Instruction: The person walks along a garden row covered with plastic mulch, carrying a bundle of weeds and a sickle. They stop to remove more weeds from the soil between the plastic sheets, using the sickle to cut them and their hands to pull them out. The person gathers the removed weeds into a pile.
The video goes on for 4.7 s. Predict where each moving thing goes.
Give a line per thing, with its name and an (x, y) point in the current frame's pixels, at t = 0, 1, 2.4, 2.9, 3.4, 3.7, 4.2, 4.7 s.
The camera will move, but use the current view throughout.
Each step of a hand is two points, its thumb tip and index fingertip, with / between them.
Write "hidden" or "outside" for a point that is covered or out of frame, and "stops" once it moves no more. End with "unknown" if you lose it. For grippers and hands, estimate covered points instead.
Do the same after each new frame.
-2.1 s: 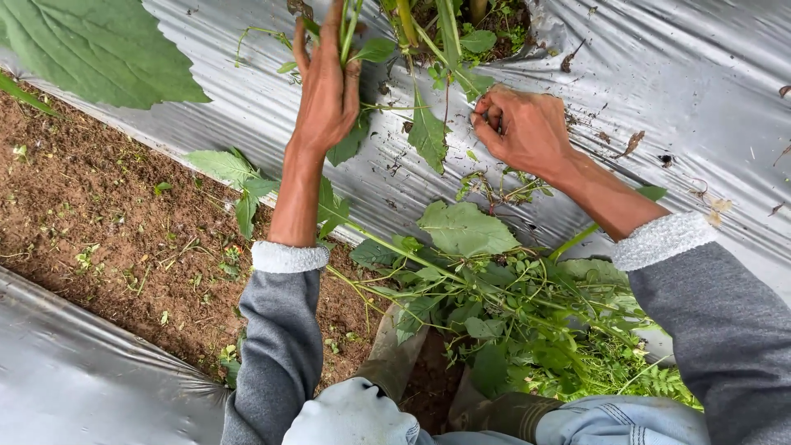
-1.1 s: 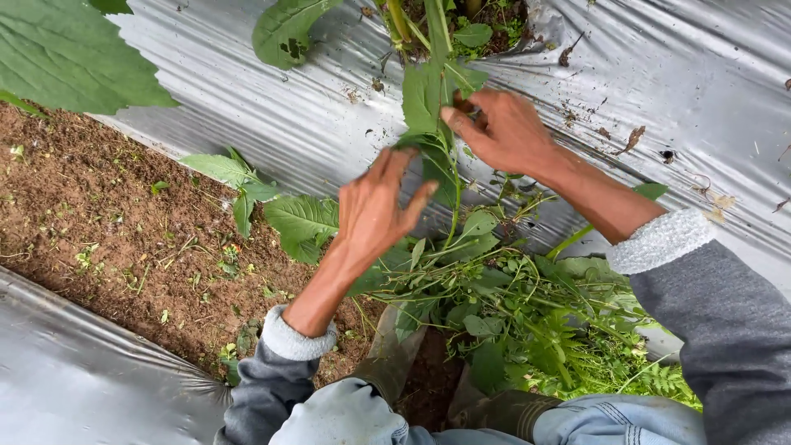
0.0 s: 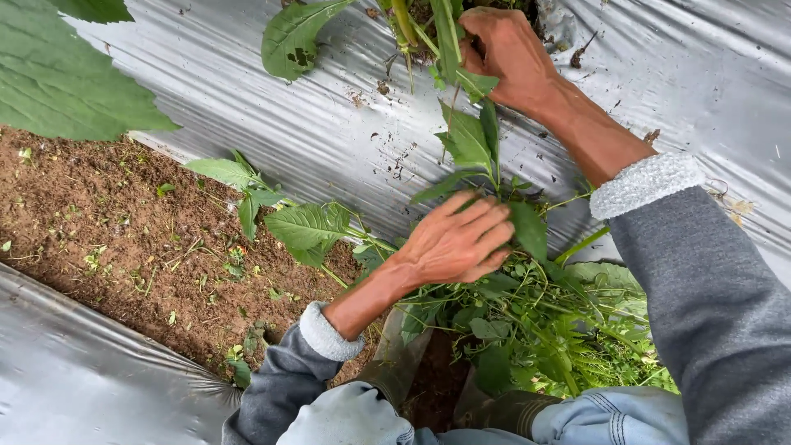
long broad-leaved weed stem: (484, 173) (396, 172) (385, 154) stops
handful of small-leaved weeds: hidden hidden hidden hidden hidden (511, 16) (556, 6) hidden
left hand: (499, 247)/(506, 223) (443, 184)/(405, 159) (453, 165)/(421, 124) (452, 167)/(423, 126) stops
right hand: (479, 47)/(473, 54) (432, 91)/(457, 71) (493, 67)/(509, 97) unknown

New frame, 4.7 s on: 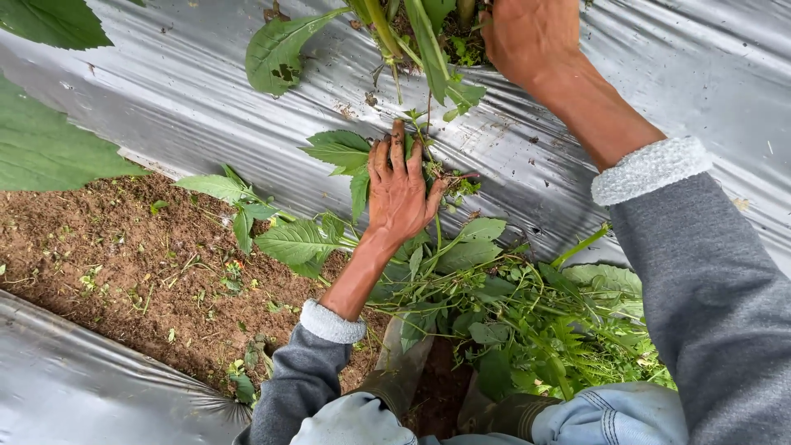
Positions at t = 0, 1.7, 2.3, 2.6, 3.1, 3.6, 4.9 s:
pile of green weeds: (519, 315) (519, 315) (519, 315) (546, 323) (551, 334) (575, 347) (572, 386)
long broad-leaved weed stem: (377, 163) (377, 163) (395, 180) (474, 216) (520, 274) hidden hidden
handful of small-leaved weeds: hidden (525, 35) (566, 110) (580, 181) (613, 269) (633, 294) hidden
left hand: (446, 178)/(417, 138) (450, 178)/(421, 139) (461, 225)/(461, 185) (522, 300)/(533, 277) (508, 379)/(569, 346) (525, 346)/(585, 345) unknown
right hand: (499, 6)/(502, 13) (531, 55)/(530, 13) (532, 141)/(550, 143) (579, 278)/(559, 259) (600, 366)/(583, 348) (625, 392)/(623, 361) (600, 435)/(615, 422)

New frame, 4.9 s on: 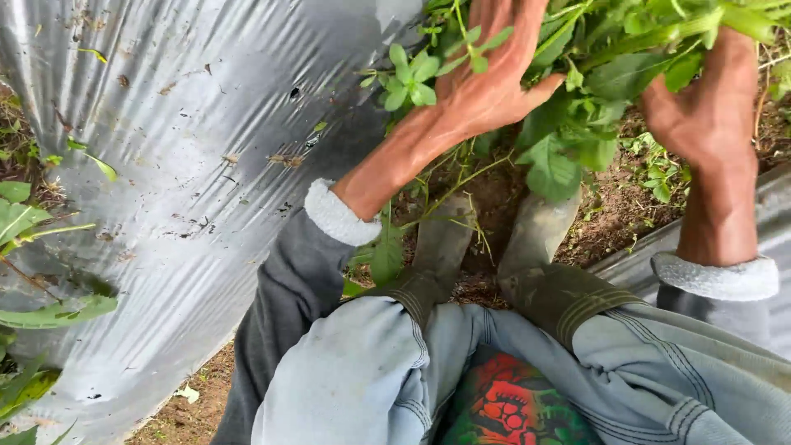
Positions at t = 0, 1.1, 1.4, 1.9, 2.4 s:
pile of green weeds: (587, 68) (671, 4) (731, 9) outside outside
right hand: (666, 73)/(670, 34) (703, 48)/(715, 28) (695, 74)/(725, 50) outside (698, 44)/(697, 58)

